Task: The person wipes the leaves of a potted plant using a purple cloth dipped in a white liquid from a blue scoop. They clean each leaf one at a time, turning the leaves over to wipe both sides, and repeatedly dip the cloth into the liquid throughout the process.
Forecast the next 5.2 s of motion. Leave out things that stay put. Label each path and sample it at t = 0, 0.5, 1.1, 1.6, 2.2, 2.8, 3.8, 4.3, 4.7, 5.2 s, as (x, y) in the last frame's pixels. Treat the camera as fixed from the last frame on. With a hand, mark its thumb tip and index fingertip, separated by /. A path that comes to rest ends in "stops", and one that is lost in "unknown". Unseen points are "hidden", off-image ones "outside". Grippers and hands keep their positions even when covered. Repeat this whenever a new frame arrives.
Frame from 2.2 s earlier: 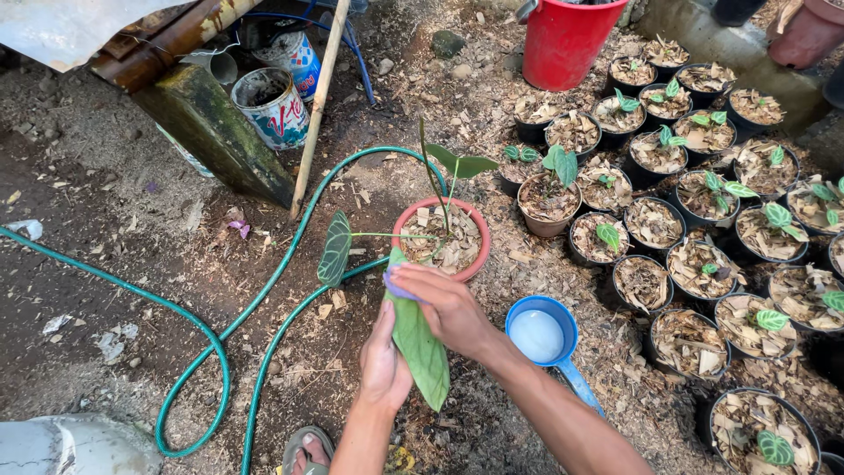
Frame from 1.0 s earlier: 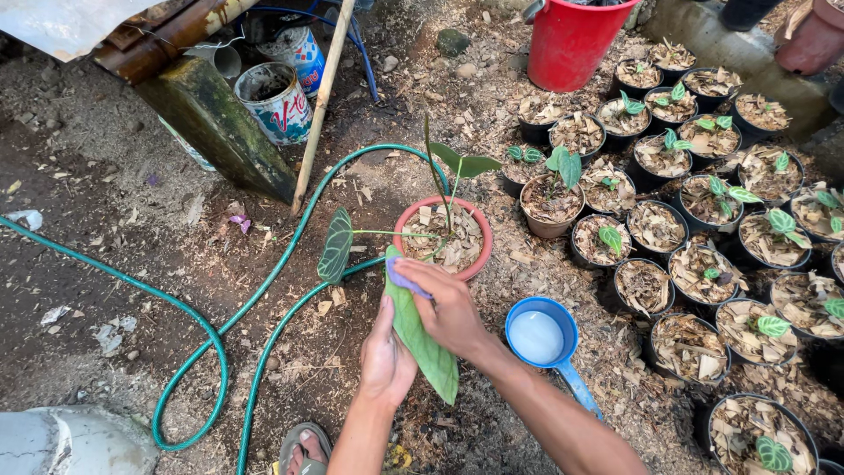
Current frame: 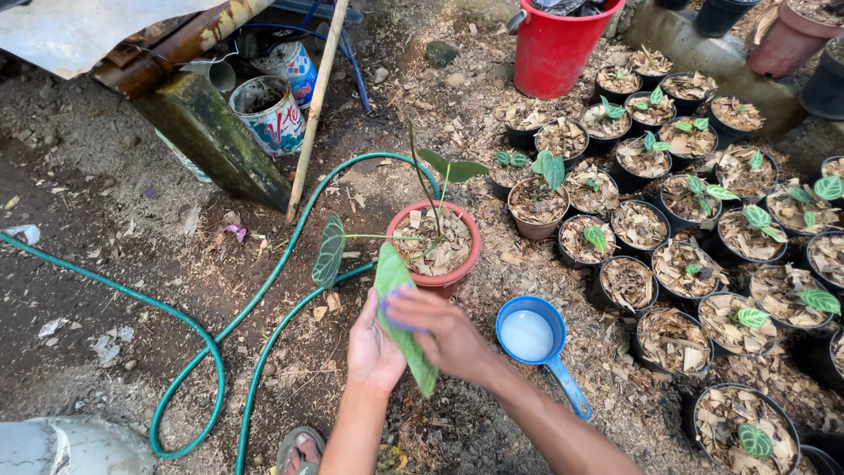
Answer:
purple cloth: (394, 311) (428, 306) (465, 300) (429, 280) (407, 280) (387, 292) (417, 258) (379, 319) (429, 282) (387, 330)
left hand: (371, 292)/(394, 279) (399, 294)/(409, 269) (470, 348)/(444, 285) (359, 314)/(387, 288) (348, 314)/(383, 286) (343, 313)/(391, 286) (354, 308)/(388, 273) (345, 308)/(383, 272) (348, 304)/(388, 266) (351, 309)/(393, 276)
right hand: (420, 330)/(391, 312) (450, 311)/(434, 302) (447, 300)/(443, 273) (430, 283)/(430, 255) (419, 305)/(406, 273) (402, 315)/(384, 290) (433, 281)/(417, 258) (399, 347)/(381, 330) (441, 304)/(430, 282) (408, 351)/(390, 336)

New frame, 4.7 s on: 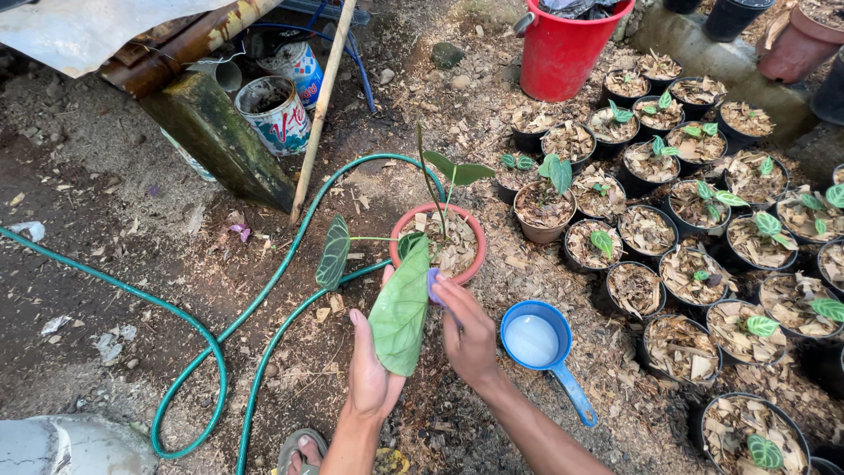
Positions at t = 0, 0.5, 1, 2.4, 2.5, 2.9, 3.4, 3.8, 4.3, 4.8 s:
purple cloth: (434, 285) (391, 333) (463, 285) (353, 340) (363, 346) (402, 344) (450, 353) (414, 290) (441, 243) (477, 289)
left hand: (352, 307)/(392, 269) (354, 312)/(397, 279) (425, 334)/(434, 288) (338, 323)/(351, 308) (346, 331)/(360, 314) (393, 340)/(407, 303) (447, 361)/(456, 348) (415, 297)/(418, 284) (445, 259)/(436, 237) (468, 309)/(471, 278)
right hand: (446, 308)/(435, 285) (412, 355)/(394, 340) (466, 282)/(462, 260) (441, 330)/(436, 325) (447, 323)/(444, 315) (458, 299)/(489, 262) (431, 281)/(448, 251) (465, 253)/(455, 257) (486, 241)/(472, 246) (488, 244)/(473, 250)

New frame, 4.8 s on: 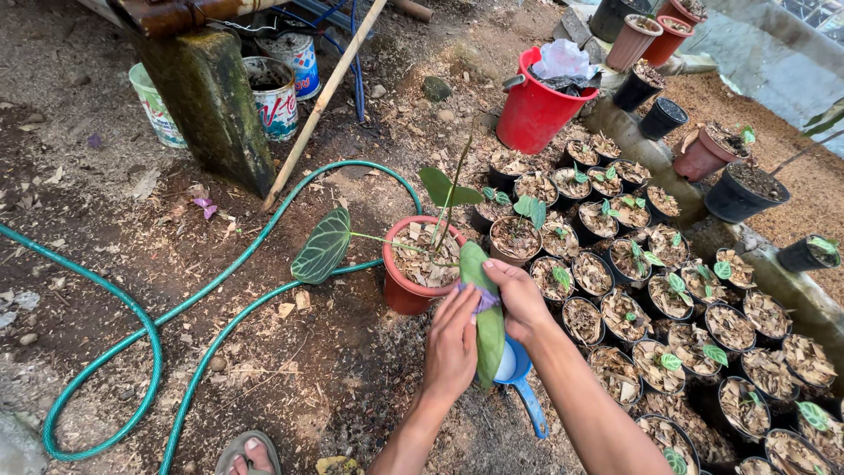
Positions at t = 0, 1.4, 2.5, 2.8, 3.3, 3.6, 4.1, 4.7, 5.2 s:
purple cloth: (480, 300) (495, 323) (489, 320) (443, 291) (441, 317) (417, 301) (421, 262) (477, 283) (467, 303)
left hand: (469, 317)/(476, 289) (475, 330)/(486, 310) (479, 336)/(489, 316) (439, 308)/(443, 287) (457, 324)/(440, 298) (437, 309)/(423, 289) (427, 269)/(426, 255) (478, 298)/(476, 274) (461, 307)/(468, 285)
right hand: (487, 262)/(473, 265) (486, 268)/(471, 271) (481, 271)/(470, 271) (485, 264)/(473, 265) (473, 273)/(464, 260) (451, 368)/(454, 293) (505, 293)/(478, 295) (514, 291)/(487, 286) (521, 283)/(495, 282)

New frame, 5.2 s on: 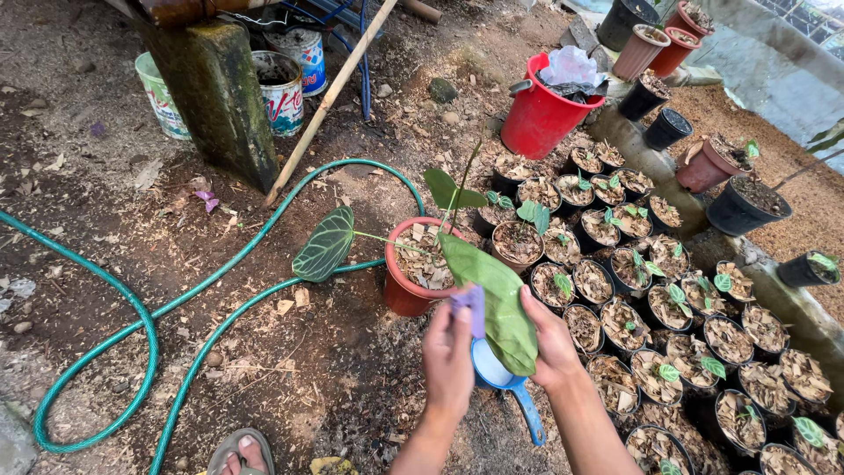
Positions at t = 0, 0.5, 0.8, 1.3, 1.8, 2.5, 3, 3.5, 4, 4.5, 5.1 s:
purple cloth: (470, 307) (488, 283) (518, 316) (470, 267) (518, 324) (522, 384) (512, 345) (519, 390) (510, 352) (444, 343) (493, 298)
left hand: (464, 311)/(471, 289) (490, 299)/(476, 264) (508, 335)/(511, 303) (470, 286)/(469, 258) (504, 337)/(512, 310) (507, 396)/(520, 370) (498, 358)/(510, 331) (507, 398)/(519, 370) (502, 370)/(511, 341) (446, 344)/(453, 332) (418, 325)/(408, 307)
right hand: (524, 289)/(497, 287) (515, 293)/(490, 294) (528, 286)/(499, 289) (518, 293)/(487, 293) (537, 284)/(493, 292) (509, 289)/(479, 291) (513, 282)/(481, 284) (512, 284)/(478, 284) (501, 290)/(476, 293) (514, 285)/(475, 275) (501, 309)/(497, 302)

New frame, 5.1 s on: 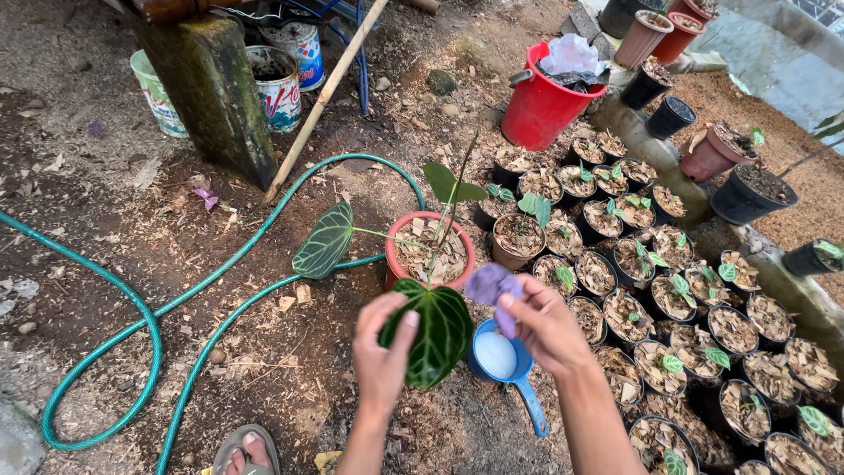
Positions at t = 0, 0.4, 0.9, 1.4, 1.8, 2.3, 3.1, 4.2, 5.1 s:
purple cloth: (493, 292) (495, 274) (419, 274) (423, 261) (421, 284) (435, 276) (495, 237) (537, 231) (522, 253)
large-leaved plant in a terracotta-colored pot: (430, 253) (430, 253) (430, 253) (430, 253) (430, 253) (430, 253) (430, 253) (412, 247) (428, 242)
left hand: (419, 319)/(408, 302) (411, 319)/(389, 290) (412, 316)/(422, 297) (400, 312)/(412, 300) (399, 315)/(408, 305) (386, 308)/(395, 296) (386, 271)/(393, 278) (402, 277)/(404, 270) (418, 266)/(415, 272)
right hand: (501, 302)/(497, 295) (495, 276)/(493, 263) (439, 285)/(423, 268) (436, 277)/(424, 260) (425, 307)/(423, 281) (431, 278)/(431, 263) (501, 239)/(492, 225) (548, 236)/(541, 221) (530, 256)/(521, 242)

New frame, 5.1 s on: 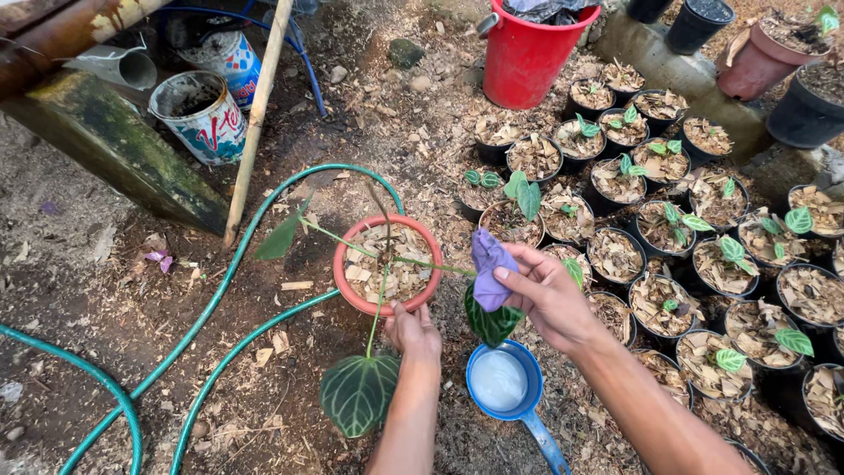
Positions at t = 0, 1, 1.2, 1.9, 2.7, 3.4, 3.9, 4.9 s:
purple cloth: (491, 269) (472, 311) (473, 319) (496, 356) (479, 373) (500, 372) (495, 387) (382, 383)
left hand: (384, 293)/(386, 297) (368, 363)/(357, 342) (376, 386)/(391, 364) (327, 390)/(388, 363) (325, 391)/(369, 371) (329, 397)/(374, 373) (331, 395)/(377, 372) (340, 394)/(384, 369)
right hand: (500, 273)/(489, 253) (479, 312)/(465, 291) (479, 320)/(466, 299) (484, 344)/(479, 328) (465, 383)/(471, 370) (484, 363)/(491, 343) (470, 370)/(470, 352) (399, 405)/(374, 384)

